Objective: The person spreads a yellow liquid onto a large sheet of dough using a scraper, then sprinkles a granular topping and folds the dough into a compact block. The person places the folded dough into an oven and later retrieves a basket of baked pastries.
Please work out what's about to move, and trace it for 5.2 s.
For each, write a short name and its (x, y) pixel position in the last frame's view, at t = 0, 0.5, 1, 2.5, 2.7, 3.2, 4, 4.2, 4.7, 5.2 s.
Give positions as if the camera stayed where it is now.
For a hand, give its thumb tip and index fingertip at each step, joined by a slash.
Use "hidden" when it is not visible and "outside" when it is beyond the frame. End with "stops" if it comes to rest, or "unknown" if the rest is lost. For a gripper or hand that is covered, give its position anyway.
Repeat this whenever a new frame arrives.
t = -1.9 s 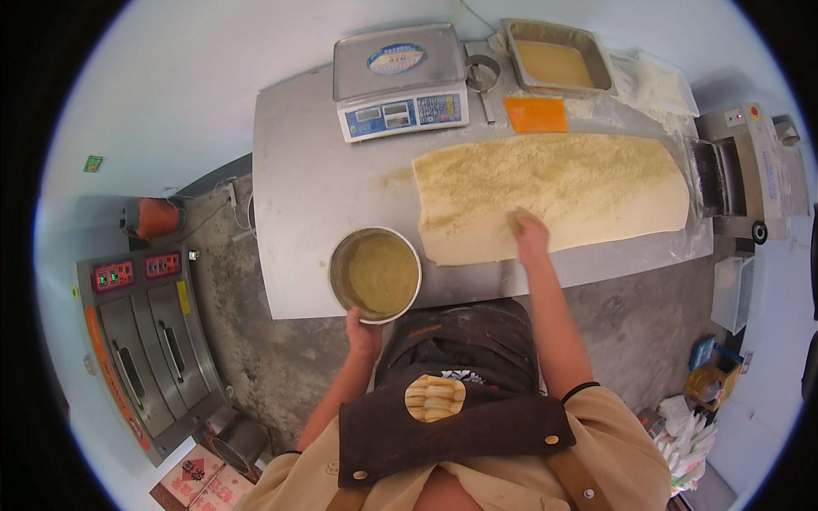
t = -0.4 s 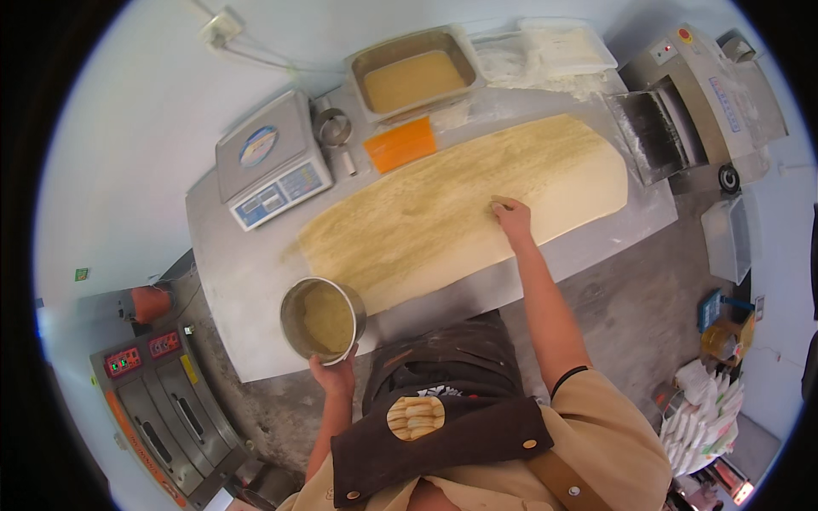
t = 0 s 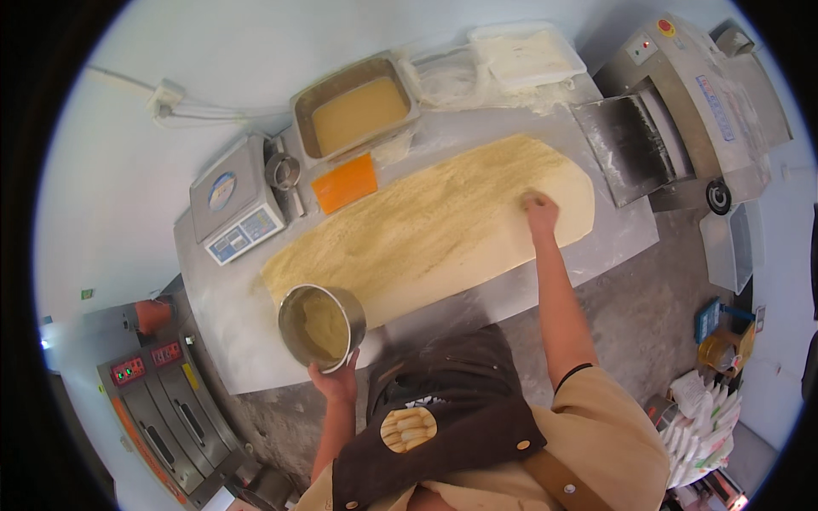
round steel bowl of seasoning: (321, 327) (347, 316) (332, 330) (464, 122) (457, 76) (467, 68) (467, 68) (467, 68) hidden hidden
left hand: (311, 359)/(318, 338) (329, 354)/(338, 331) (327, 366)/(334, 344) (441, 149)/(446, 150) (452, 99)/(440, 105) (501, 159)/(494, 121) (197, 389)/(209, 366) (180, 425)/(178, 405) (178, 430)/(171, 432) (159, 433)/(159, 435)
right hand: (535, 194)/(534, 187) (565, 184)/(565, 177) (547, 207)/(552, 197) (499, 229)/(504, 212) (490, 246)/(496, 228) (497, 148)/(478, 141) (204, 419)/(191, 396) (201, 392)/(198, 379) (149, 418)/(156, 418) (172, 407)/(176, 403)

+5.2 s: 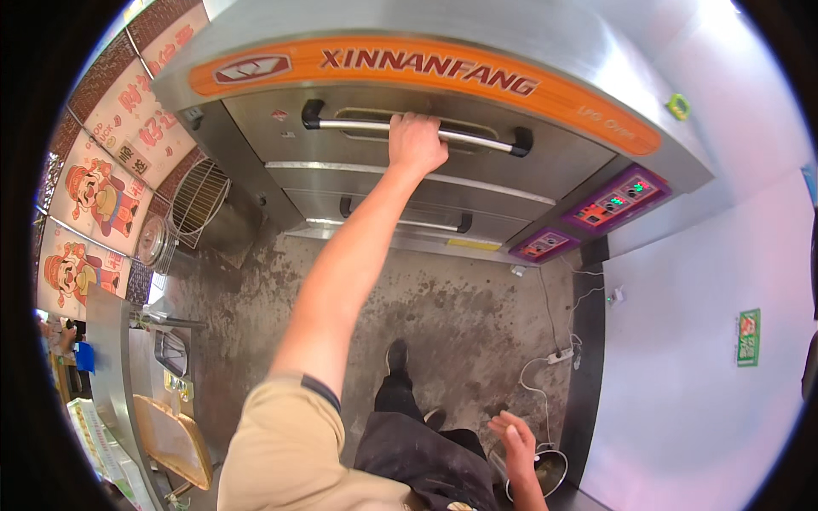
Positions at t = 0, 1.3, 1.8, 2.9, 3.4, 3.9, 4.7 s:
steel oven door with bar handle: (415, 138) (409, 187) (409, 206) (442, 136) (463, 138) stops
left hand: (442, 144)/(435, 132) (440, 202)/(434, 195) (437, 223)/(435, 216) (442, 154)/(436, 131) (423, 323)/(410, 304) (445, 332)/(441, 328) (465, 369)/(456, 371)
right hand: (510, 428)/(503, 415) (485, 446)/(481, 441) (478, 443)/(474, 438) (586, 287)/(583, 276) (668, 111)/(665, 90) (668, 116)/(658, 94) (665, 115)/(654, 95)

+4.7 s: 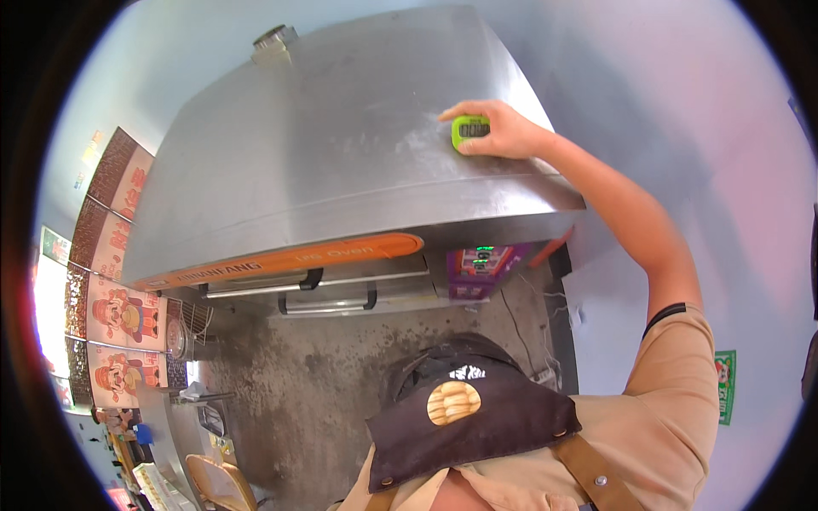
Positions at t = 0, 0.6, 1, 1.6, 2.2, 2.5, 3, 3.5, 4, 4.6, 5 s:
left hand: (392, 424)/(389, 425) (500, 320)/(505, 292) (506, 306)/(505, 275) (508, 302)/(508, 273) (454, 333)/(452, 325) (371, 403)/(367, 402) (367, 379)/(363, 375) (361, 356)/(361, 359) (330, 397)/(331, 400) (363, 410)/(364, 413) (352, 387)/(352, 391)
right hand: (465, 149)/(447, 123) (456, 146)/(439, 118) (456, 147)/(440, 118) (455, 147)/(439, 119) (462, 150)/(446, 120) (461, 146)/(445, 107) (609, 236)/(608, 218) (520, 442)/(522, 438) (483, 145)/(484, 105) (487, 147)/(471, 108) (487, 150)/(487, 96)

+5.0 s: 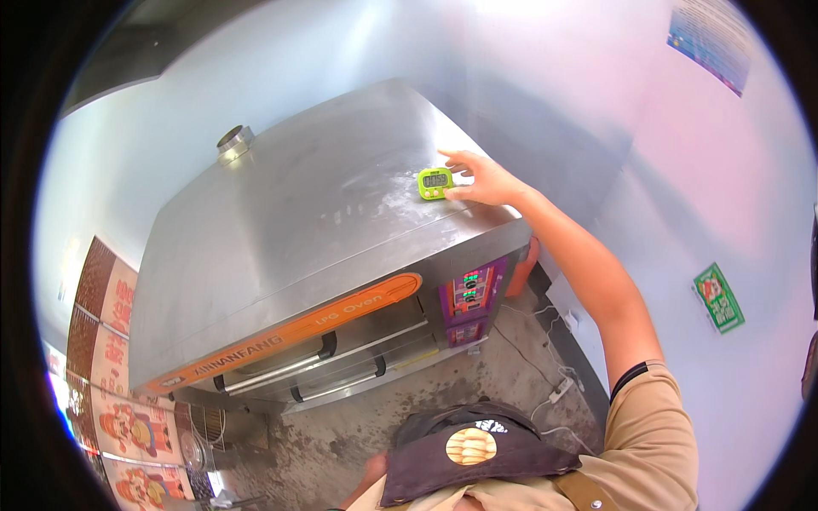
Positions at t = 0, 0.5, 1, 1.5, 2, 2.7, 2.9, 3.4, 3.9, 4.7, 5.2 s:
left hand: (390, 450)/(392, 454) (383, 427)/(381, 431) (450, 453)/(445, 456) outside unknown
right hand: (451, 193)/(439, 152) outside outside outside outside unknown

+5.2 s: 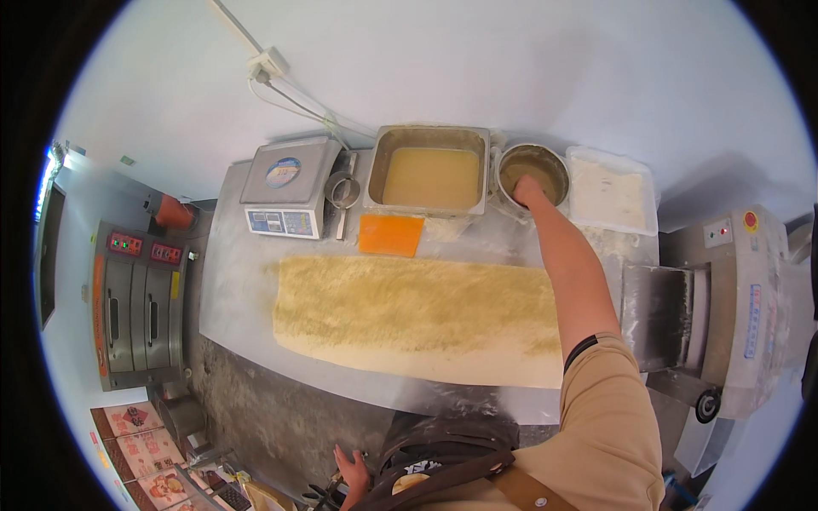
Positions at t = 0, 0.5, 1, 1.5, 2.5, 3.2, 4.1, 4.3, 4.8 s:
left hand: (357, 449)/(335, 442) (340, 410)/(322, 402) (312, 354)/(288, 339) (297, 354)/(284, 327) (324, 365)/(318, 334) (363, 365)/(361, 332) (438, 354)/(431, 320) (458, 360)/(459, 324) (527, 377)/(544, 343)
right hand: (515, 189)/(517, 188) (533, 167)/(530, 164) (549, 289)/(546, 280) (423, 386)/(431, 380) (461, 391)/(467, 382) (477, 369)/(485, 362) (530, 333)/(531, 327) (553, 350)/(554, 344) (575, 366)/(587, 357)

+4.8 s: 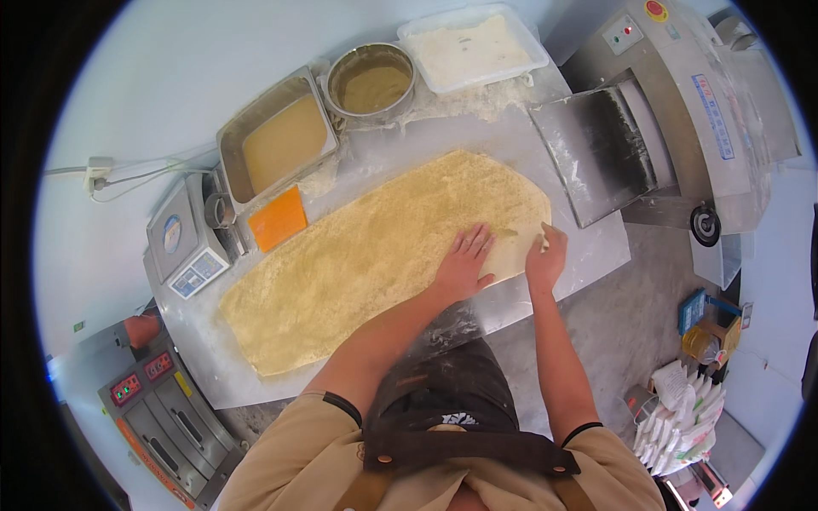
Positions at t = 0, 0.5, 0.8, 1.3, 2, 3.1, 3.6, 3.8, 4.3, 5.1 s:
left hand: (490, 273)/(488, 230) (419, 277)/(406, 237) (408, 320)/(376, 293) (405, 316)/(370, 293) (363, 325)/(342, 297) (440, 301)/(425, 268) (495, 280)/(486, 243) (512, 270)/(511, 230) (450, 315)/(443, 275) (373, 348)/(347, 323)
right hand: (535, 238)/(543, 223) (477, 181)/(479, 149) (367, 107)/(364, 97) (370, 91)/(364, 88) (568, 232)/(563, 226) (519, 244)/(516, 236) (545, 216)/(543, 208) (546, 238)/(544, 229) (535, 245)/(532, 238) (544, 187)/(544, 177)

